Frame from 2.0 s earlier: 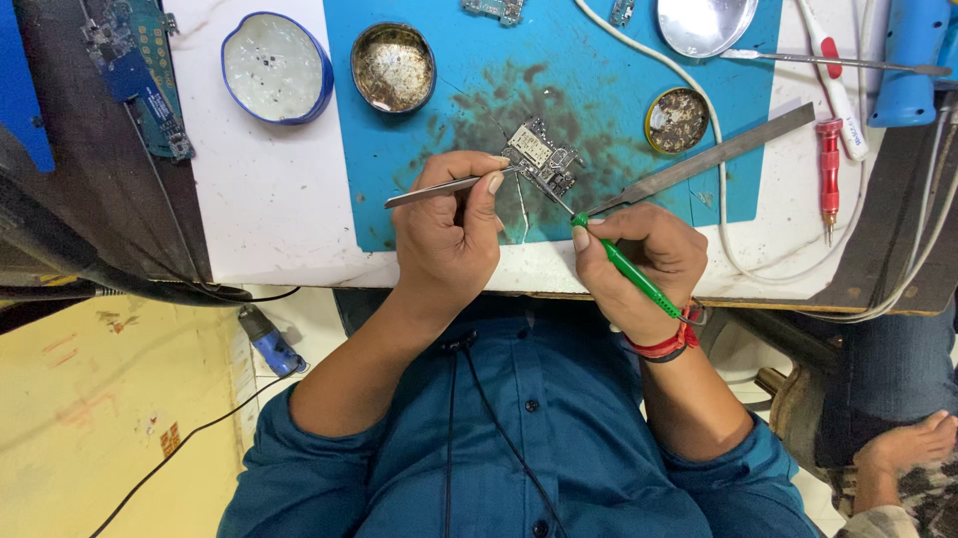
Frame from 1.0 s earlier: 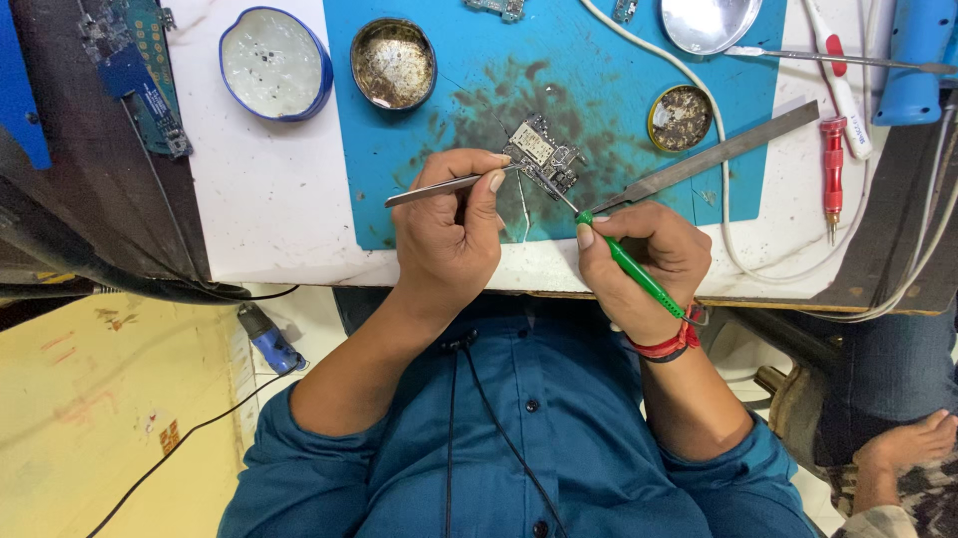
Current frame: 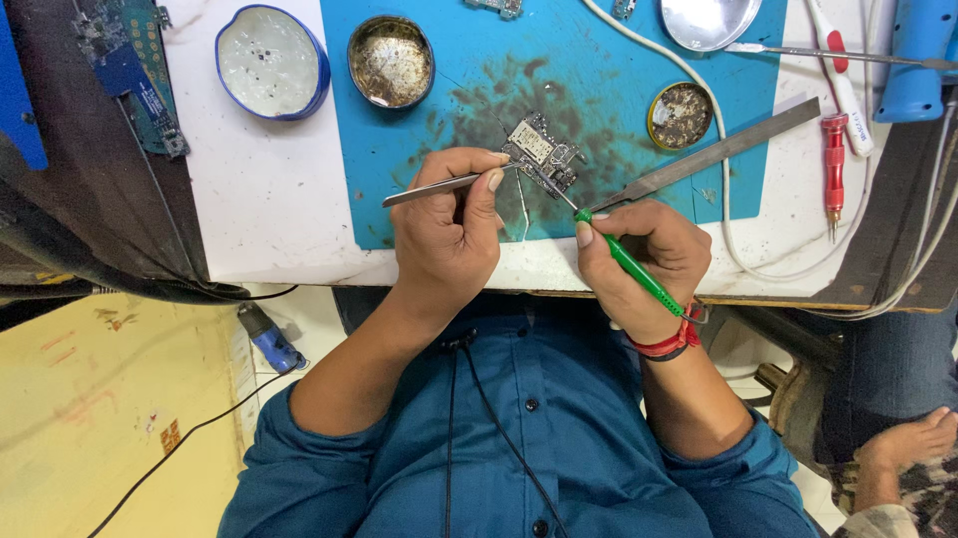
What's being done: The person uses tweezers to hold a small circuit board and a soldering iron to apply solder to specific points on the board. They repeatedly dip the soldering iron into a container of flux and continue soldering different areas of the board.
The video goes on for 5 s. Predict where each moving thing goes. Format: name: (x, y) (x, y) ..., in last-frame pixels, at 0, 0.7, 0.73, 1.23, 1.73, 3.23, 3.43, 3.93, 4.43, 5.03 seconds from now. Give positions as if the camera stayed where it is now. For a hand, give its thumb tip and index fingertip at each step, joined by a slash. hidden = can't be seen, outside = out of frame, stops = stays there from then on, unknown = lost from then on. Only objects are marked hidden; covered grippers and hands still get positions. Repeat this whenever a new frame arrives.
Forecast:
green soldering iron: (612, 247) (633, 251) (635, 254) (683, 284) (695, 310) hidden hidden hidden hidden hidden
metal tweezers: (448, 184) (446, 181) (443, 181) (437, 182) (438, 179) (443, 178) (440, 181) (431, 185) (419, 186) (418, 182)
left hand: (495, 171)/(496, 161) (494, 170)/(495, 159) (493, 169)/(494, 159) (479, 174)/(480, 158) (476, 169)/(478, 154) (487, 169)/(481, 151) (485, 170)/(479, 153) (475, 173)/(470, 157) (462, 173)/(457, 154) (467, 179)/(459, 165)
right hand: (586, 227)/(598, 225) (609, 225)/(628, 222) (611, 226)/(629, 223) (640, 223)/(655, 220) (646, 222)/(657, 223) outside (854, 122)/(873, 105) (557, 193)/(598, 139) (548, 212)/(575, 179) (657, 202)/(673, 183)

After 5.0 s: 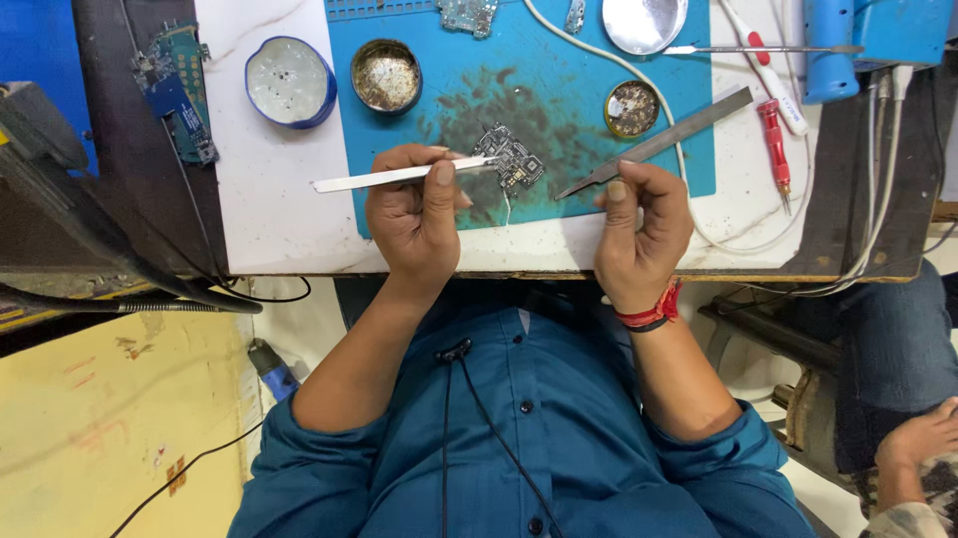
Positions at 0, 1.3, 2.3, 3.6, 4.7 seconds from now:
metal tweezers: (404, 173) (616, 242) (607, 196) (606, 221) (607, 226)
blue tin of white flux: (290, 82) (290, 82) (290, 82) (290, 82) (403, 179)
left hand: (444, 169)/(438, 159) (534, 209)/(485, 133) (515, 199)/(507, 118) (325, 134)/(195, 88) (436, 207)/(347, 142)
right hand: (608, 182)/(619, 166) (590, 219)/(614, 212) (585, 189)/(586, 166) (588, 216)/(615, 191) (577, 220)/(590, 195)

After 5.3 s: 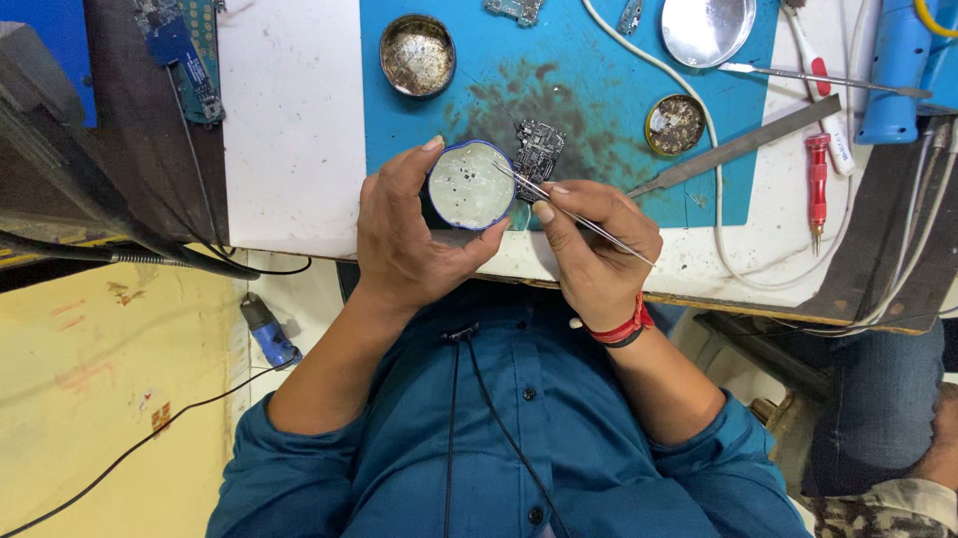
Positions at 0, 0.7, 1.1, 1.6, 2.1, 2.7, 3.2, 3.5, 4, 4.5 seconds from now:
metal tweezers: (575, 214) (571, 212) (576, 215) (624, 208) (619, 209) (636, 205) (602, 234) stops
blue tin of white flux: (470, 185) (472, 186) (468, 185) (325, 116) stops
left hand: (500, 222)/(433, 145) (503, 223)/(438, 151) (497, 221)/(431, 147) (372, 152)/(263, 94) (544, 216)/(514, 134) (533, 220)/(521, 120) (547, 214)/(521, 122) stops
right hand: (542, 210)/(554, 194) (536, 208)/(549, 192) (550, 214)/(561, 199) (589, 197)/(600, 182) (585, 196)/(594, 182) (605, 200)/(620, 185) (584, 223)/(590, 205) stops

